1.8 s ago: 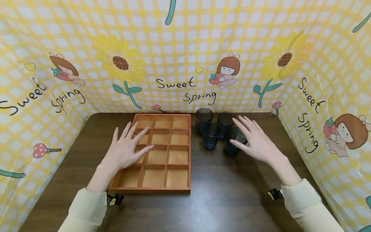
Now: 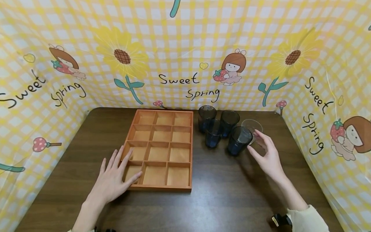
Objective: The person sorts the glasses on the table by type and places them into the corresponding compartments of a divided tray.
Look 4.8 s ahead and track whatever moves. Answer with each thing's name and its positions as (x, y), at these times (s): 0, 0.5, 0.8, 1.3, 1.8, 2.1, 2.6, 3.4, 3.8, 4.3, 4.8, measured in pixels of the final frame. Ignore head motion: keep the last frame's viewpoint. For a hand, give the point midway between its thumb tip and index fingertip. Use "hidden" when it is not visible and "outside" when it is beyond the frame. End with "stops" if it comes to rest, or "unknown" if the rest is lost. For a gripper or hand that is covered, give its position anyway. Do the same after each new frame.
right hand: (244, 138) (240, 143) (237, 144) (235, 146) (230, 143) (230, 142) (229, 141) (232, 141) stops

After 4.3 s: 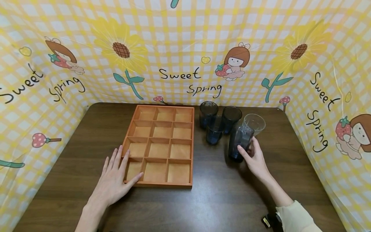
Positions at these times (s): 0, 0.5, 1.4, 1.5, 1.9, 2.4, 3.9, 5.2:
dark blue tinted glass: (241, 143) (239, 143) (231, 143) (231, 143) (226, 142) (215, 141) (182, 117) (181, 105)
right hand: (235, 139) (234, 140) (226, 140) (225, 140) (221, 139) (211, 138) (180, 113) (175, 106)

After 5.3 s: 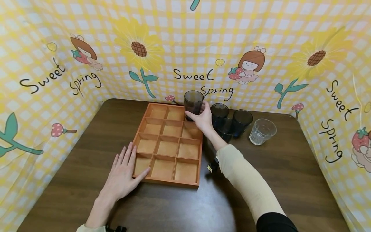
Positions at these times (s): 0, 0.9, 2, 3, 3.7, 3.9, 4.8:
right hand: (187, 106) (185, 109) (185, 111) (189, 117) (190, 130) (192, 132) (205, 148)

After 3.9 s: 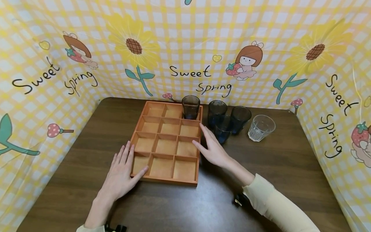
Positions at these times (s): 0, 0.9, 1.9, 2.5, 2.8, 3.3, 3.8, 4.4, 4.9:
right hand: (190, 131) (203, 146) (223, 142) (223, 140) (223, 139) (222, 135) (220, 135) (217, 132) (216, 130)

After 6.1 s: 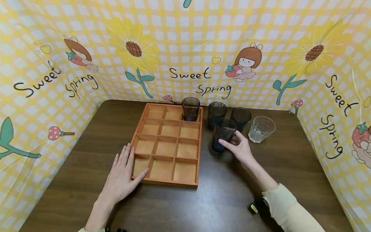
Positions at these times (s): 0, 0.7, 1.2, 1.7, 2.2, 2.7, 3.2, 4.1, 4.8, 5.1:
dark blue tinted glass: (223, 135) (218, 133) (214, 130) (207, 125) (201, 123) (196, 120) (192, 123) (190, 125) stops
right hand: (215, 134) (211, 132) (206, 129) (199, 125) (194, 122) (189, 121) (185, 124) (184, 127) (186, 126) (191, 131)

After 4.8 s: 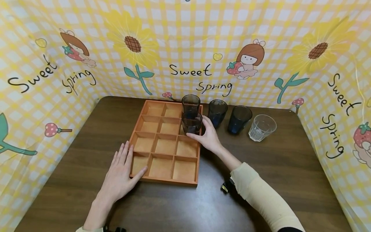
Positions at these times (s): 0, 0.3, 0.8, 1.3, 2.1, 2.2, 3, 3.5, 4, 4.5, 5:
right hand: (186, 124) (191, 129) (203, 137) (214, 142) (231, 140) (233, 139) (235, 131) (232, 123) stops

